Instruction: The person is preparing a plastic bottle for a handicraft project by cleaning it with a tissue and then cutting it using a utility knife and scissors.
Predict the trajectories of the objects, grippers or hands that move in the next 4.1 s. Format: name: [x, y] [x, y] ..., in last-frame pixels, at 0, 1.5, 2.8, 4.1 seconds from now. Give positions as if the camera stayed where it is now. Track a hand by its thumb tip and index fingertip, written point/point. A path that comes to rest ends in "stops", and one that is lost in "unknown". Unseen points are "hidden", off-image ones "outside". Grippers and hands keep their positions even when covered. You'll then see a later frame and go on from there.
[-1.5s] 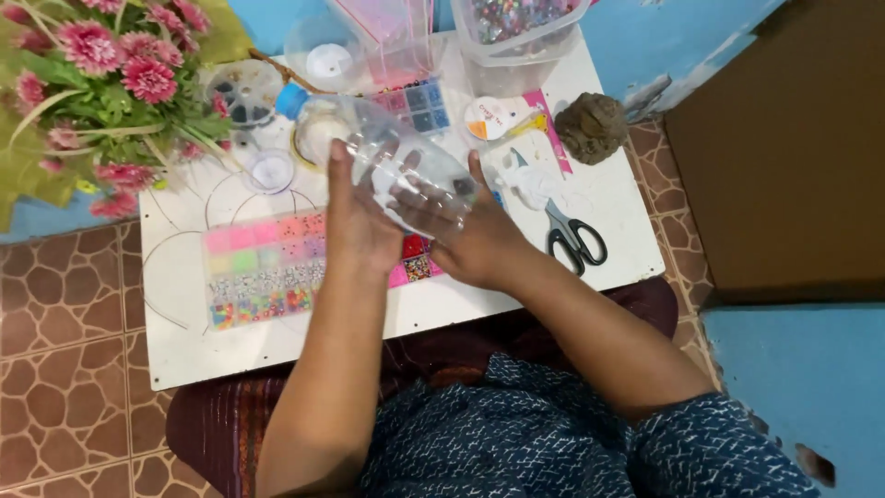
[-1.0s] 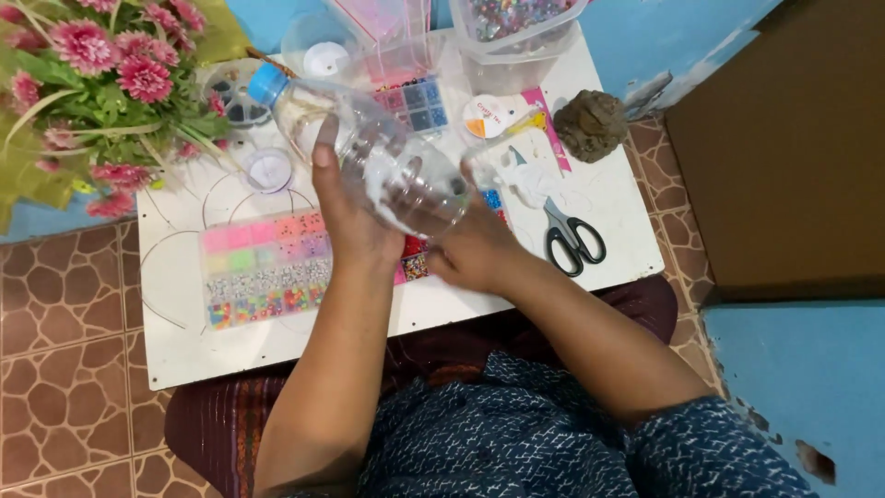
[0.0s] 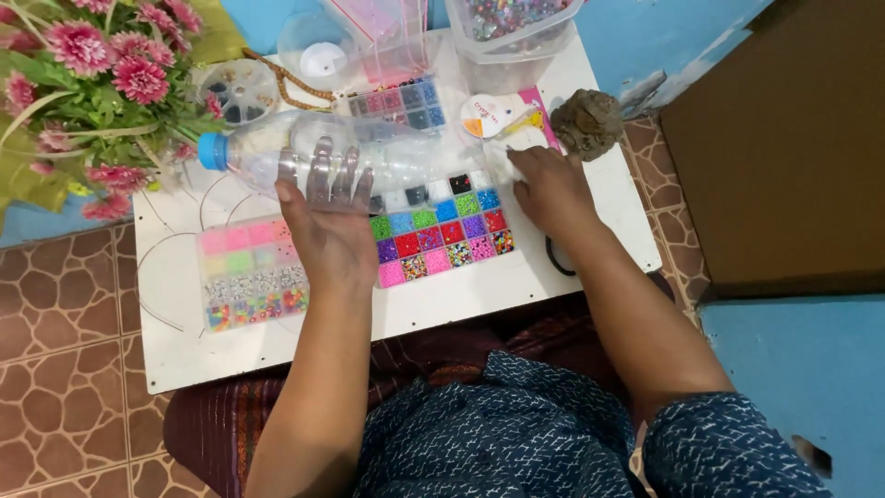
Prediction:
clear plastic bottle with blue cap: [329, 162] [335, 202] [314, 214] [307, 202]
crumpled white tissue: [517, 149] [544, 104] stops
black-handled scissors: [557, 255] [557, 222] [567, 230] [558, 218]
left hand: [268, 182]/[283, 156] [295, 249]/[287, 207] [265, 257]/[260, 209] [250, 228]/[264, 187]
right hand: [522, 183]/[510, 156] [560, 253]/[564, 214] [571, 249]/[575, 223] [549, 139]/[537, 128]

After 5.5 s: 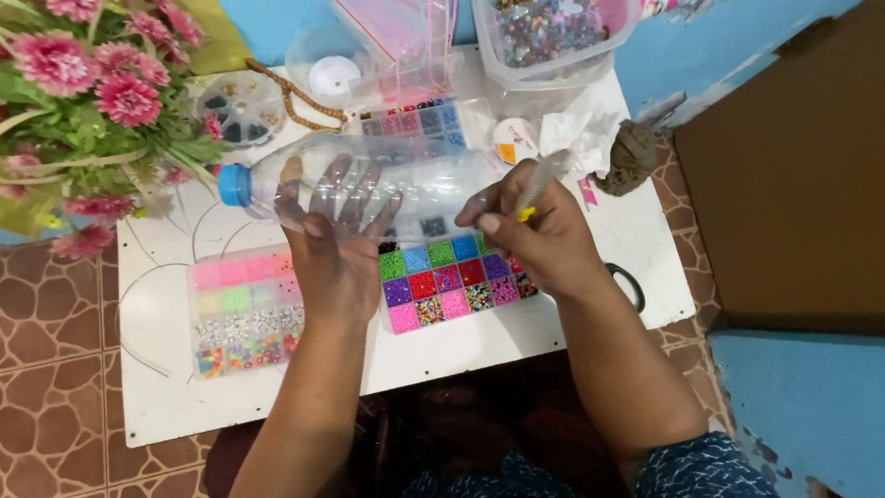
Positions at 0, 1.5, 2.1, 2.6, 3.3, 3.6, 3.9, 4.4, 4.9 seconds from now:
clear plastic bottle with blue cap: [362, 187] [306, 162] [413, 150] [401, 185] [412, 257] [426, 260] [441, 271] [390, 254] [370, 224]
yellow and clear utility knife: [539, 187] [501, 202] [630, 167] [579, 163] [588, 150] [594, 146] [629, 186] [538, 184] [486, 229]
left hand: [293, 213]/[294, 166] [326, 232]/[346, 173] [495, 280]/[451, 232] [461, 272]/[446, 225] [487, 289]/[456, 206] [476, 311]/[459, 225] [495, 338]/[448, 250] [439, 284]/[362, 218] [420, 251]/[338, 195]
right hand: [486, 222]/[506, 211] [484, 243]/[484, 264] [512, 218]/[546, 214] [471, 239]/[502, 240] [488, 229]/[516, 226] [487, 231]/[521, 232] [496, 245]/[526, 242] [526, 235]/[510, 191] [512, 262]/[483, 210]

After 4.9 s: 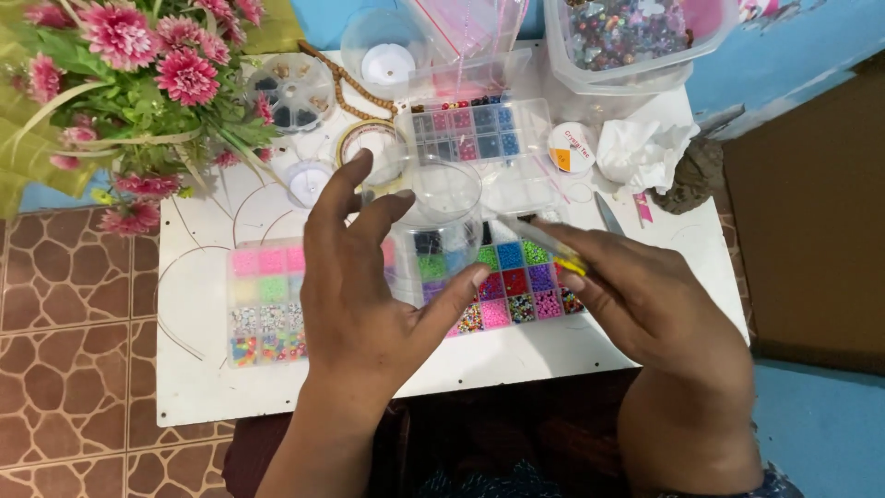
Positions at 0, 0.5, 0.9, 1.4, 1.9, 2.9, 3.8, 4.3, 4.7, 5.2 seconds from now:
clear plastic bottle with blue cap: [431, 232] [415, 214] [410, 205] [413, 198] [416, 179] [449, 231] [432, 228] [433, 223] [441, 223] [423, 215]
yellow and clear utility knife: [546, 245] [510, 255] [501, 265] [479, 253] [477, 244] [490, 242] [500, 252] [501, 237] [512, 239] [500, 256]
left hand: [480, 265]/[403, 200] [467, 240]/[417, 201] [454, 234]/[417, 204] [435, 256]/[412, 218] [413, 238]/[414, 231] [492, 290]/[347, 148] [469, 266]/[361, 155] [466, 258]/[366, 161] [467, 258]/[388, 168] [482, 272]/[431, 210]
right hand: [571, 283]/[544, 223] [568, 293]/[539, 235] [551, 298]/[527, 245] [553, 301]/[513, 269] [544, 293]/[510, 266] [559, 291]/[531, 261] [576, 312]/[546, 264] [563, 293]/[539, 252] [575, 301]/[551, 255] [584, 312]/[544, 279]

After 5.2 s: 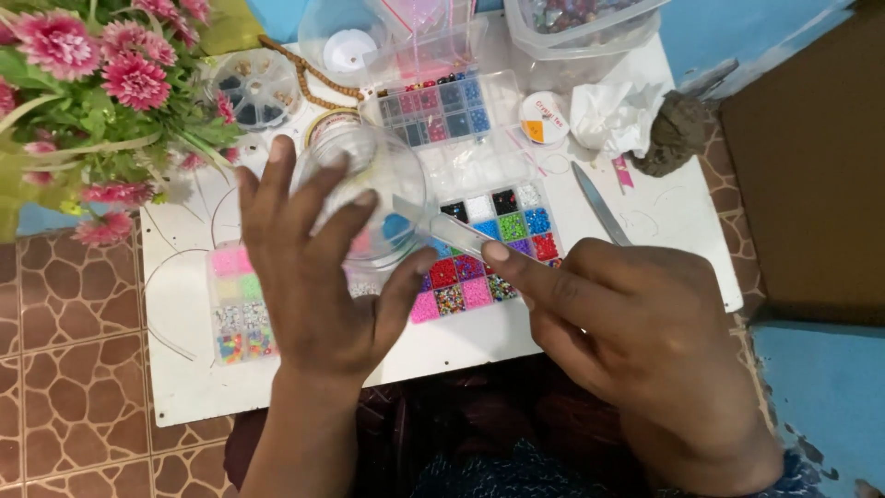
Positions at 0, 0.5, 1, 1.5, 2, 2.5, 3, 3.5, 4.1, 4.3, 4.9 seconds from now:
clear plastic bottle with blue cap: [366, 196] [450, 255] [454, 287] [453, 269] [455, 272] [473, 293] [495, 266] [492, 312] [439, 323] [436, 324] [446, 367]
yellow and clear utility knife: [454, 232] [501, 277] [508, 298] [510, 295] [510, 297] [581, 195] [588, 222] [565, 276] [586, 212] [594, 192] [572, 199]
black-handled scissors: [602, 208] [602, 208] [602, 208] [602, 208] [602, 208] [602, 208] [602, 208] [602, 208] [602, 208] [602, 208] [616, 239]
left hand: [437, 250]/[372, 190] [445, 268]/[430, 283] [468, 314]/[452, 315] [475, 285]/[456, 300] [469, 289]/[456, 307] [452, 302]/[451, 306] [387, 204]/[421, 170] [459, 398]/[475, 220] [496, 369]/[379, 262] [494, 374]/[381, 255] [425, 385]/[395, 241]
right hand: [545, 283]/[495, 251] [599, 304]/[528, 290] [619, 325]/[543, 312] [622, 322]/[529, 323] [625, 335]/[547, 321] [622, 247]/[617, 153] [522, 317]/[547, 265] [518, 380]/[512, 286] [603, 243]/[578, 246] [607, 227]/[584, 209] [620, 276]/[634, 243]

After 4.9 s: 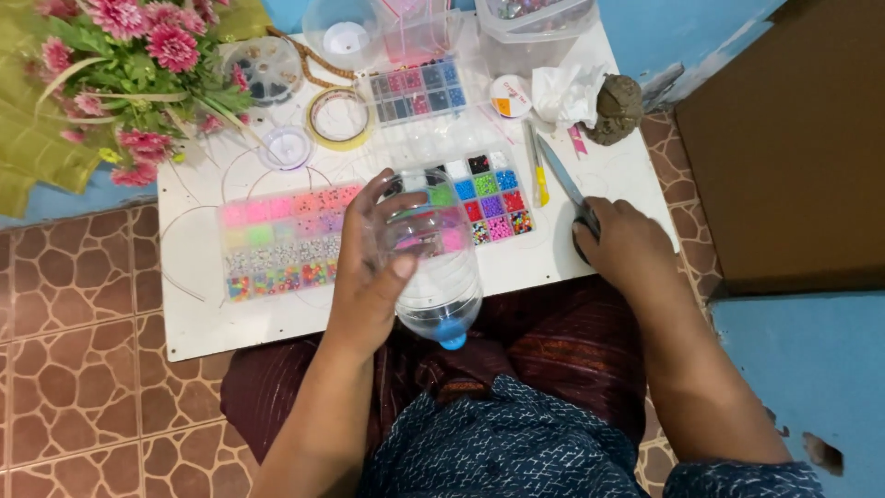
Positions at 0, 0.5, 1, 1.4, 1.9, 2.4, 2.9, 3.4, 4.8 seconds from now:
clear plastic bottle with blue cap: [429, 263] [432, 242] [455, 188] [438, 197] [437, 202] [439, 219] [447, 226] [442, 232] [437, 262]
black-handled scissors: [575, 198] [612, 234] [587, 213] [486, 150] [487, 155] [494, 168] [493, 168] [493, 170] [473, 184]
left hand: [412, 258]/[387, 173] [462, 307]/[399, 188] [492, 244]/[423, 129] [473, 240]/[403, 147] [475, 252]/[403, 141] [465, 283]/[421, 155] [463, 296]/[438, 166] [452, 299]/[444, 174] [413, 327]/[458, 219]
right hand: [579, 227]/[591, 202] [626, 264]/[620, 241] [594, 295]/[596, 238] [547, 270]/[551, 210] [553, 269]/[556, 211] [563, 270]/[561, 216] [566, 269]/[562, 214] [570, 270]/[561, 214] [565, 277]/[543, 224]

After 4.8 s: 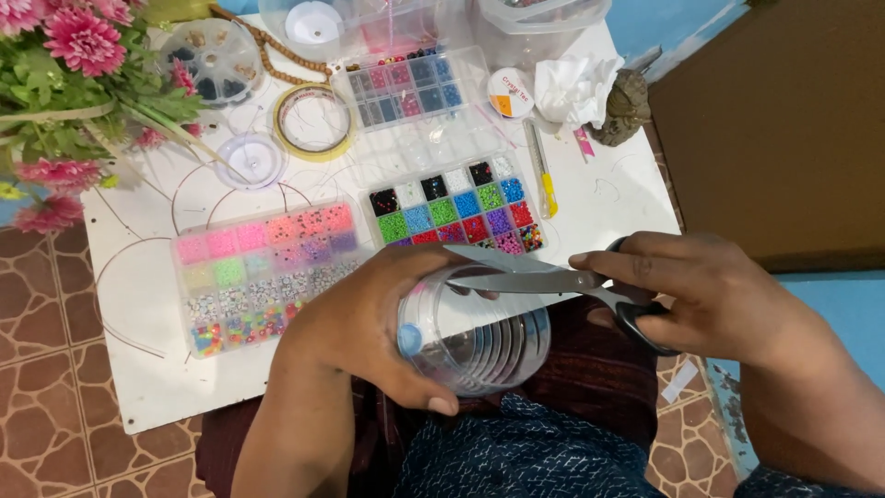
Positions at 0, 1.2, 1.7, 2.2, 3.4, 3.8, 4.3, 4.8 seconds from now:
clear plastic bottle with blue cap: [473, 329] [447, 346] [450, 343] [447, 354] [453, 263] [459, 280] [458, 306] [460, 326]
black-handled scissors: [570, 282] [573, 286] [570, 282] [568, 295] [557, 247] [563, 253] [565, 267] [560, 275]
left hand: [452, 413]/[494, 273] [379, 348]/[518, 298] [413, 337]/[504, 288] [406, 371]/[504, 311] [460, 348]/[444, 193] [455, 362]/[455, 210] [441, 386]/[477, 239] [423, 394]/[492, 262]
right hand: [600, 318]/[578, 262] [602, 337]/[567, 276] [601, 330]/[565, 274] [602, 332]/[566, 279] [576, 300]/[570, 248] [587, 308]/[576, 251] [586, 316]/[566, 255] [588, 321]/[560, 261]

